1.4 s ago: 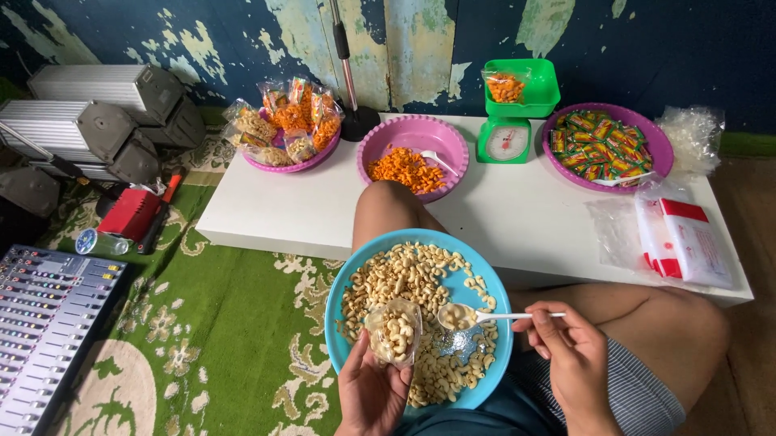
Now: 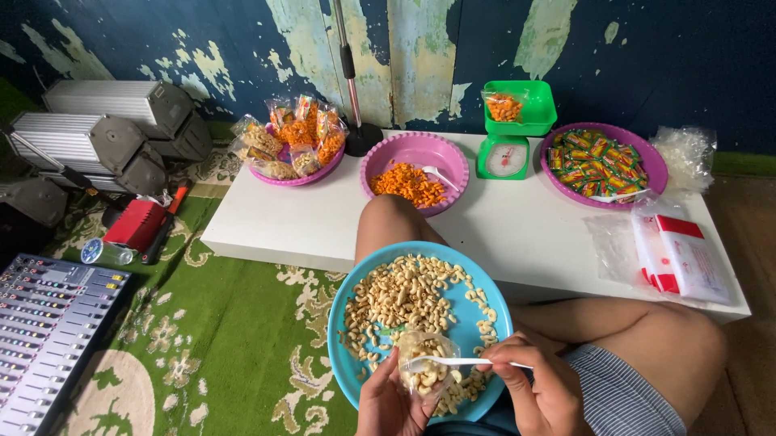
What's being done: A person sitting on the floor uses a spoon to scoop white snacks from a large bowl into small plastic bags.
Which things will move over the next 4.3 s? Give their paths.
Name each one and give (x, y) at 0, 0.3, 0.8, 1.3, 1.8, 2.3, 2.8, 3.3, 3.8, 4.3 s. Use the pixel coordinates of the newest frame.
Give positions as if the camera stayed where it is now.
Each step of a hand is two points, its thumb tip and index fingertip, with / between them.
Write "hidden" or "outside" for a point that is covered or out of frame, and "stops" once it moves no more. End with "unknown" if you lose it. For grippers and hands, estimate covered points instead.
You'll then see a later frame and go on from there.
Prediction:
white plastic spoon: (456, 361) (473, 373) (518, 376) (485, 369) (458, 360) (510, 308) (470, 273) (461, 285) (464, 296) (462, 305)
small clear plastic bag of white snacks: (424, 363) (426, 365) (425, 361) (428, 365) (428, 371) (397, 354) (385, 355) (386, 353) stops
left hand: (396, 347)/(427, 339) (398, 347)/(430, 340) (397, 348)/(430, 343) (400, 345)/(430, 341) (403, 349)/(436, 343) (378, 348)/(404, 332) (369, 353)/(400, 337) (369, 354)/(401, 339) (370, 353)/(405, 339) (371, 351)/(407, 339)
right hand: (503, 367)/(494, 361) (535, 378)/(528, 372) (578, 385)/(573, 383) (547, 383)/(545, 381) (511, 369)/(505, 364) (567, 329)/(555, 317) (494, 298)/(490, 283) (489, 310)/(483, 299) (492, 315)/(483, 305) (479, 324)/(472, 307)

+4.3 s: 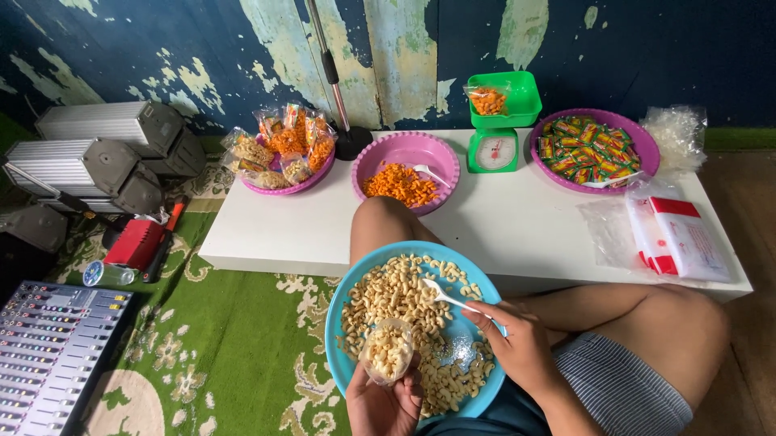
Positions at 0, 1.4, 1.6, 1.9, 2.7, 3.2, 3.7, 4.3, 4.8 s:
white plastic spoon: (455, 302) (455, 353) (458, 359) (446, 357) (489, 305) (470, 321) (497, 311) (456, 363) (488, 303)
small clear plastic bag of white snacks: (388, 351) (407, 349) (417, 350) (419, 353) (416, 346) (413, 344) (411, 346) (418, 356) (381, 348)
left hand: (369, 354)/(405, 339) (383, 346)/(417, 338) (388, 343)/(423, 340) (393, 344)/(425, 343) (389, 342)/(424, 342) (386, 341)/(422, 339) (384, 344)/(423, 341) (393, 346)/(436, 348) (361, 352)/(394, 338)
right hand: (472, 319)/(465, 303) (502, 378)/(495, 359) (498, 382)/(491, 366) (472, 391)/(471, 382) (512, 315)/(512, 308) (501, 315)/(494, 315) (549, 310)/(536, 308) (508, 401)/(506, 384) (515, 321)/(514, 312)

